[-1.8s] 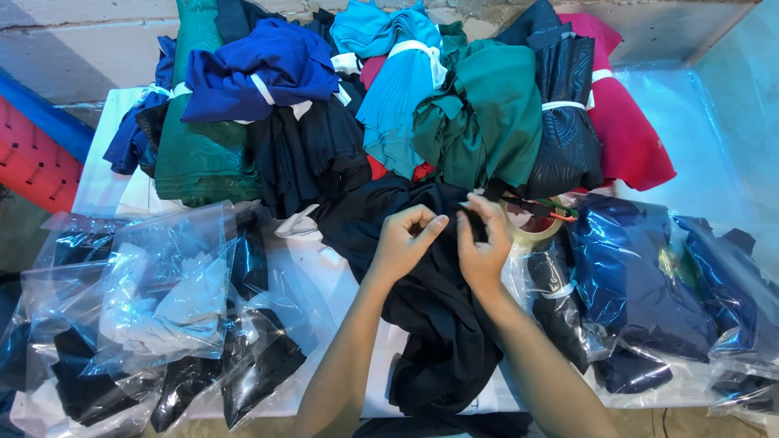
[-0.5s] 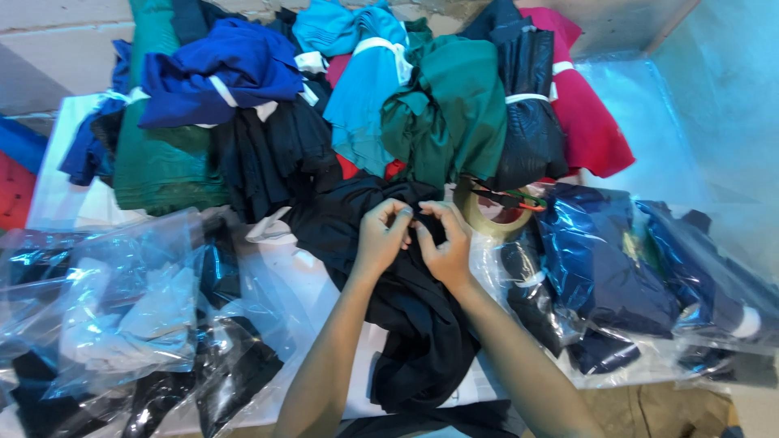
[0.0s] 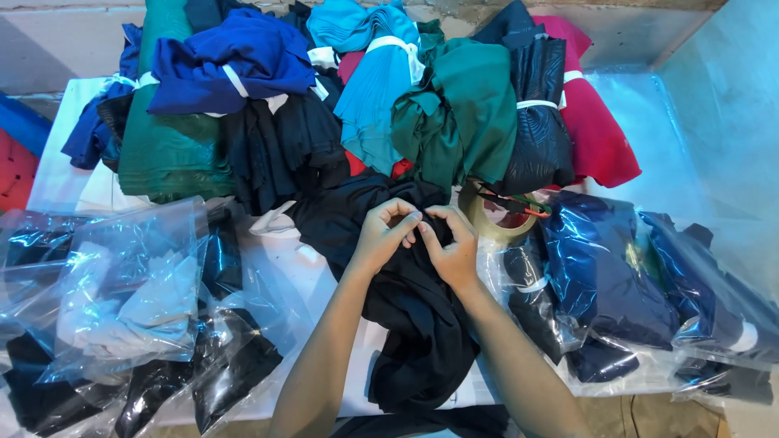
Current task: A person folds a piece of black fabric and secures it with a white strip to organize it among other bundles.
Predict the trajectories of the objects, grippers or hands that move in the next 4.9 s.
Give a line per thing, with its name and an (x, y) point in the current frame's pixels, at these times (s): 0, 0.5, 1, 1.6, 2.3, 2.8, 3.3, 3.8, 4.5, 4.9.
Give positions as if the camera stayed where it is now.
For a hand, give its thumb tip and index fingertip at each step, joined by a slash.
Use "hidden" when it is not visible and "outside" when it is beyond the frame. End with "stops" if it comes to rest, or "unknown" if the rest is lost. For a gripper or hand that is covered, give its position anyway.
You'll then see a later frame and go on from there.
left hand: (416, 214)/(423, 217) (415, 211)/(421, 218) (343, 189)/(349, 180) (377, 209)/(373, 220) (414, 211)/(419, 224) (414, 214)/(422, 226) (413, 216)/(420, 222) (409, 210)/(414, 219) (349, 196)/(350, 189) (351, 191)/(340, 181)
right hand: (424, 217)/(426, 208) (432, 213)/(428, 210) (463, 205)/(459, 201) (463, 203)/(460, 200) (422, 219)/(426, 220) (416, 222)/(421, 225) (413, 223)/(419, 226) (418, 221)/(424, 225) (468, 207)/(461, 210) (487, 205)/(481, 205)

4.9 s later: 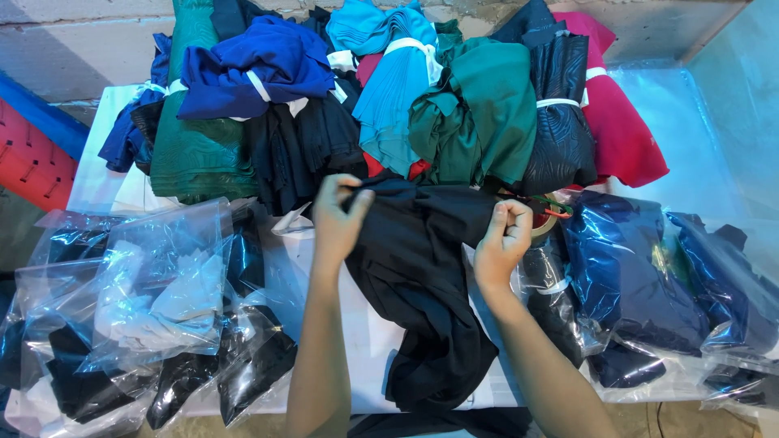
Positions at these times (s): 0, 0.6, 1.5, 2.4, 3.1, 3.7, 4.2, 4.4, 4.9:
black fabric: (421, 277) (422, 279) (425, 293) (426, 290) (422, 285) (422, 292) (420, 288) (419, 286) (417, 292)
left hand: (368, 191)/(357, 181) (367, 210)/(368, 203) (438, 215)/(429, 235) (415, 210)/(421, 224) (412, 220)/(407, 232) (428, 223)/(421, 231) (377, 200)/(387, 201) (350, 208)/(349, 210) (391, 204)/(391, 190)
right hand: (505, 205)/(498, 205) (502, 203)/(497, 206) (438, 223)/(450, 204) (474, 216)/(467, 203) (491, 214)/(481, 206) (447, 228)/(451, 214) (453, 226)/(453, 207) (438, 223)/(437, 209) (424, 228)/(428, 221)

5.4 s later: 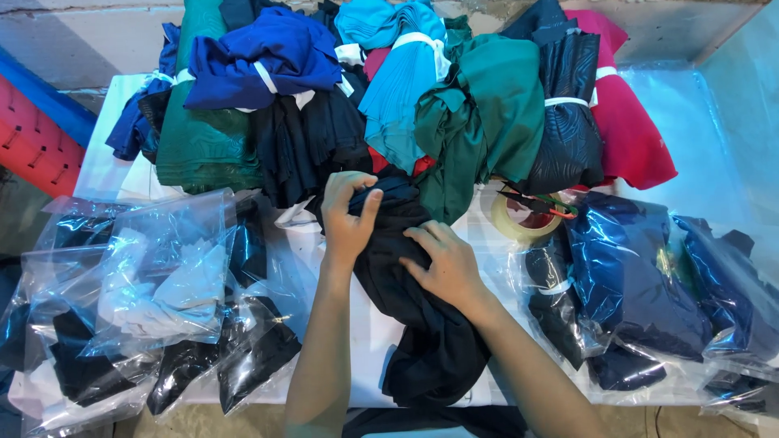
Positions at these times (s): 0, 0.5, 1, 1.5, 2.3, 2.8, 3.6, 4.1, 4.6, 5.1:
black fabric: (419, 294) (424, 283) (426, 285) (442, 264) (426, 232) (420, 213) (423, 221) (418, 220) (415, 218) (413, 215)
left hand: (377, 186)/(376, 182) (402, 227)/(385, 184) (413, 202)/(415, 181) (411, 204)/(385, 169) (409, 170)/(391, 173) (387, 195)/(390, 156) (429, 205)/(430, 211) (375, 189)/(380, 182) (384, 187)/(373, 187) (436, 218)/(427, 212)
right hand: (400, 256)/(405, 235) (443, 224)/(438, 225) (430, 232)/(435, 214) (478, 247)/(463, 223) (454, 185)/(465, 164) (473, 171)/(470, 169) (467, 185)/(494, 200) (462, 203)/(467, 209) (454, 200)/(455, 213) (450, 214)/(469, 203)

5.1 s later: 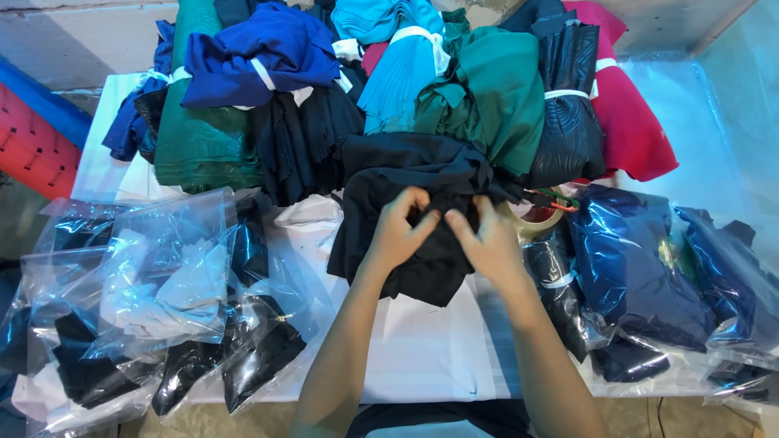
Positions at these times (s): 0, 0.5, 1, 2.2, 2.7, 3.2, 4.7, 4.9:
black fabric: (414, 209) (413, 255) (411, 256) (413, 245) (412, 237) (409, 235) (402, 249) (411, 253)
left hand: (437, 212)/(428, 206) (443, 236)/(437, 221) (444, 230)/(450, 238) (446, 238)/(456, 248) (467, 261)/(460, 260) (462, 251)/(461, 265) (363, 197)/(355, 199) (404, 227)/(384, 220)
right hand: (450, 207)/(470, 197) (479, 234)/(476, 221) (466, 198)/(463, 188) (498, 195)/(487, 192) (495, 199)/(481, 196) (491, 202)/(476, 207) (436, 221)/(434, 224) (434, 233)/(429, 229)

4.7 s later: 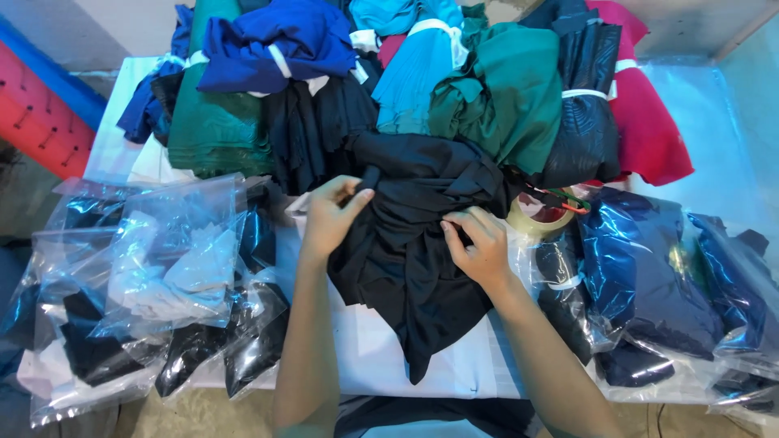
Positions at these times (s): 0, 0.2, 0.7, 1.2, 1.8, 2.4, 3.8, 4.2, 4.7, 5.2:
left hand: (372, 190)/(363, 192) (411, 222)/(392, 214) (351, 174)/(343, 188) (428, 233)/(404, 207) (344, 177)/(335, 164) (398, 235)/(380, 210) (443, 234)/(440, 217) (435, 220)/(433, 229) (449, 233)/(451, 244) (432, 216)/(435, 227)
right hand: (444, 217)/(442, 219) (442, 228)/(436, 224) (489, 212)/(494, 213) (475, 224)/(478, 219) (437, 233)/(430, 231) (422, 321)/(422, 315) (463, 215)/(462, 236) (441, 233)/(458, 262) (456, 234)/(456, 225) (450, 222)/(456, 228)

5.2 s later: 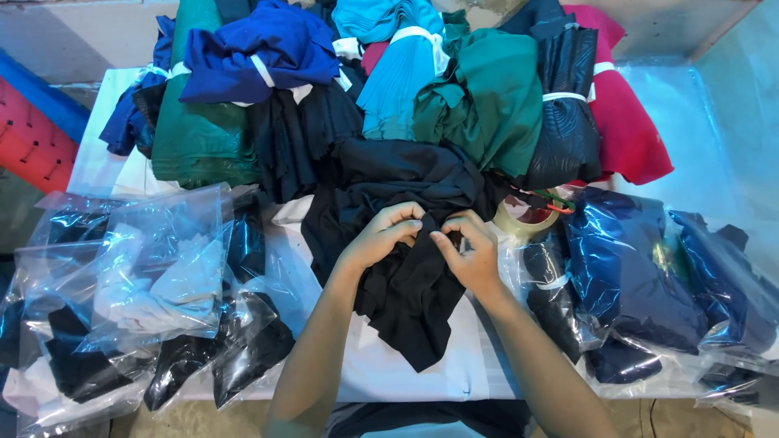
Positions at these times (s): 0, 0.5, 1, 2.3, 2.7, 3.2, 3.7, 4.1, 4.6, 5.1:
black fabric: (404, 249) (401, 241) (403, 243) (383, 238) (383, 235) (384, 235) (385, 236) (397, 243) (397, 246) (381, 232)
left hand: (420, 219)/(423, 231) (312, 174)/(321, 164) (387, 194)/(387, 187) (453, 233)/(434, 246) (455, 266)/(454, 278) (461, 272)/(450, 276) (461, 259)/(456, 271) (380, 201)/(382, 186) (345, 184)/(344, 185) (474, 267)/(450, 267)
right hand: (436, 225)/(442, 231) (486, 212)/(483, 218) (478, 217)/(458, 216) (461, 210)/(448, 211) (482, 202)/(461, 204) (482, 202)/(461, 204) (479, 207)/(460, 208) (414, 244)/(427, 217) (434, 232)/(437, 219) (454, 221)/(459, 205)

